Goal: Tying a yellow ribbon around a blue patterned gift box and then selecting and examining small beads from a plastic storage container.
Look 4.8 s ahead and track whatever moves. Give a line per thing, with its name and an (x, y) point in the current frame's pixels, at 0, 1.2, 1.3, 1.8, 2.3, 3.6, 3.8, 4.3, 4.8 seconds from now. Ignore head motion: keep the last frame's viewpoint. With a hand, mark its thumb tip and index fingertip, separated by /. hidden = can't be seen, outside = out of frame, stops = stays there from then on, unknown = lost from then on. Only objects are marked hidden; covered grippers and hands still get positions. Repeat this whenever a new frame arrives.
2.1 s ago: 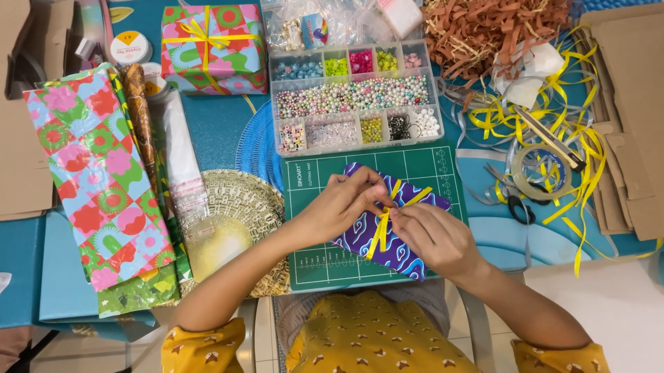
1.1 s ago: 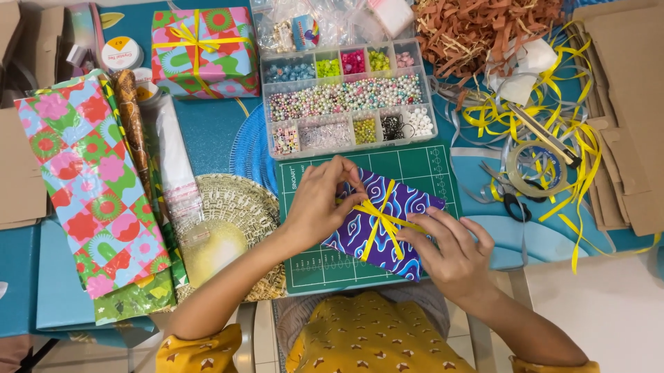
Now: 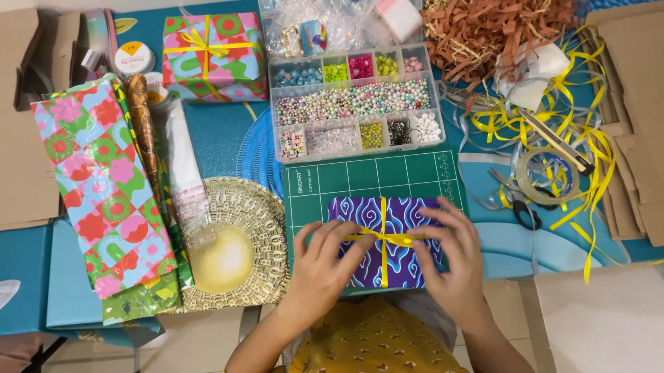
blue patterned gift box: (385, 242) (382, 244) (382, 242) (383, 243) (384, 242) (382, 218) (362, 161) (204, 27) (204, 24)
yellow ribbon with bow: (384, 237) (381, 236) (381, 235) (384, 237) (383, 235) (380, 213) (358, 158) (190, 2) outside
left hand: (358, 243)/(369, 235) (364, 239)/(368, 232) (363, 238)/(366, 235) (365, 242)/(365, 221) (357, 240)/(360, 225) (298, 244)/(299, 182) (251, 187)/(264, 124) (23, 25)/outside (94, 14)/outside
right hand: (414, 242)/(412, 229) (382, 237)/(388, 234) (381, 238)/(388, 234) (398, 251)/(408, 239) (404, 247)/(414, 236) (450, 224)/(436, 189) (430, 175)/(415, 136) (239, 6)/(263, 1) (215, 24)/outside

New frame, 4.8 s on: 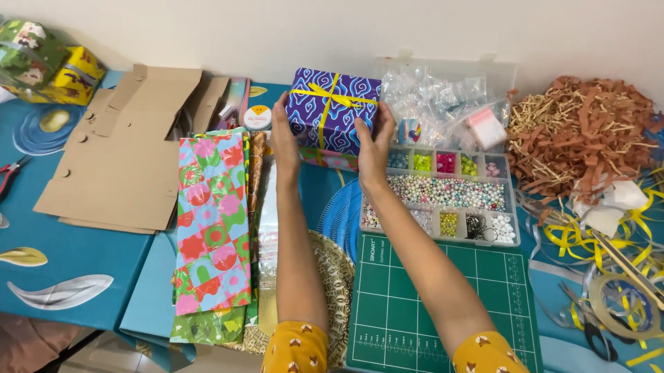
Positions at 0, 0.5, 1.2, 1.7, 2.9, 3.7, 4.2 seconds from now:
small clear zip bag: hidden hidden (465, 140) (463, 236) (446, 256) (448, 259) (453, 258)
left hand: (282, 104)/(289, 91) (381, 113)/(387, 102) (471, 154)/(461, 154) (456, 249)/(452, 243) (449, 255)/(451, 253) (450, 262)/(452, 259) (454, 264)/(457, 260)
right hand: (352, 119)/(380, 102) (390, 206)/(399, 187) (482, 239)/(484, 231) (475, 241)/(484, 228) (454, 259)/(453, 252) (451, 263)/(452, 259) (459, 257)/(461, 253)

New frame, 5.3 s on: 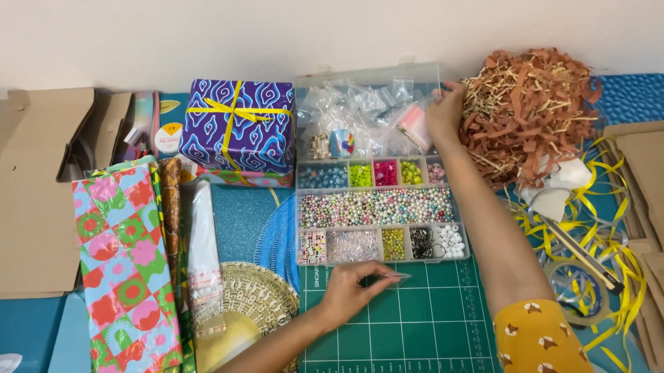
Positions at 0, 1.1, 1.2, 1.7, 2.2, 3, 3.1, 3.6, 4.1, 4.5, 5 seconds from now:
left hand: (396, 278)/(397, 273) (396, 277)/(394, 269) (395, 273)/(394, 269) (393, 273)/(394, 266) (390, 272)/(408, 270) (390, 267)/(412, 266) (388, 265)/(411, 265) (386, 262)/(409, 263) (405, 267)/(428, 267) stops
right hand: (439, 102)/(445, 82) (403, 231)/(394, 224) (406, 265)/(398, 257) (397, 270)/(400, 267) (404, 276)/(400, 275) (455, 245)/(446, 241) (462, 234)/(455, 228) (448, 242)/(444, 236) (444, 246)/(440, 238) (445, 249)/(441, 238) (451, 243)/(446, 236)

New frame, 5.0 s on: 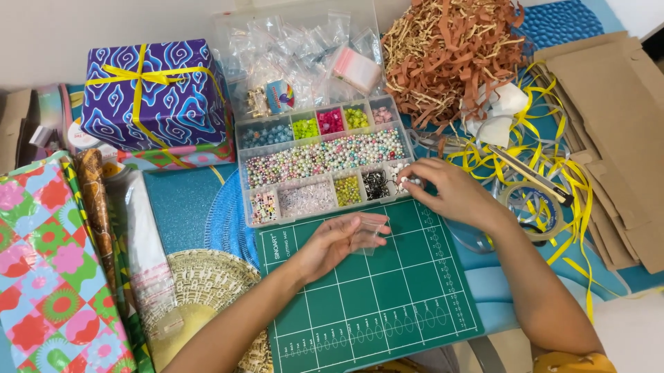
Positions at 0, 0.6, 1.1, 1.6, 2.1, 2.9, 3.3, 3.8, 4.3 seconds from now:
pinch of white beads: (407, 182) (411, 185) (409, 185) (406, 176) (382, 213) (367, 243) stops
right hand: (405, 185)/(400, 181) (406, 190)/(395, 186) (409, 191)/(401, 185) (406, 180)/(403, 172) (384, 215)/(374, 210) (377, 216)/(363, 201) (372, 215)/(351, 203) (394, 196)/(365, 191) (417, 197)/(408, 189)

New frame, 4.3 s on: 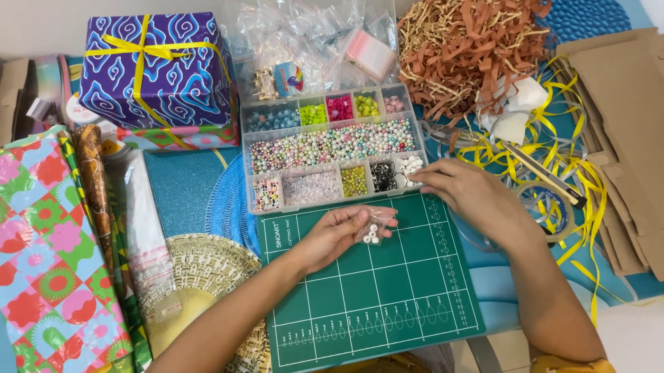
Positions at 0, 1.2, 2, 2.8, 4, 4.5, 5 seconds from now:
pinch of white beads: hidden hidden hidden hidden hidden (413, 179) (398, 201)
right hand: (426, 192)/(417, 184) (410, 200)/(407, 182) (405, 183)/(407, 180) (420, 181)/(411, 175) (427, 189)/(416, 183) (429, 185)/(417, 180) (403, 199)/(396, 195)

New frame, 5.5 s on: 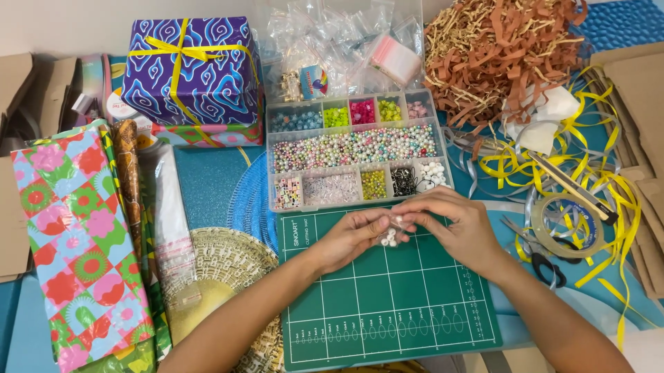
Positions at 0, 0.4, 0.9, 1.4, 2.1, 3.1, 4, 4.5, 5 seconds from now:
right hand: (407, 215)/(398, 209) (404, 214)/(395, 207) (403, 216)/(388, 205) (407, 211)/(381, 197) (434, 197)/(431, 180) (427, 189)/(430, 188) (433, 203)/(431, 188) (426, 202)/(430, 187) (432, 201)/(435, 190)

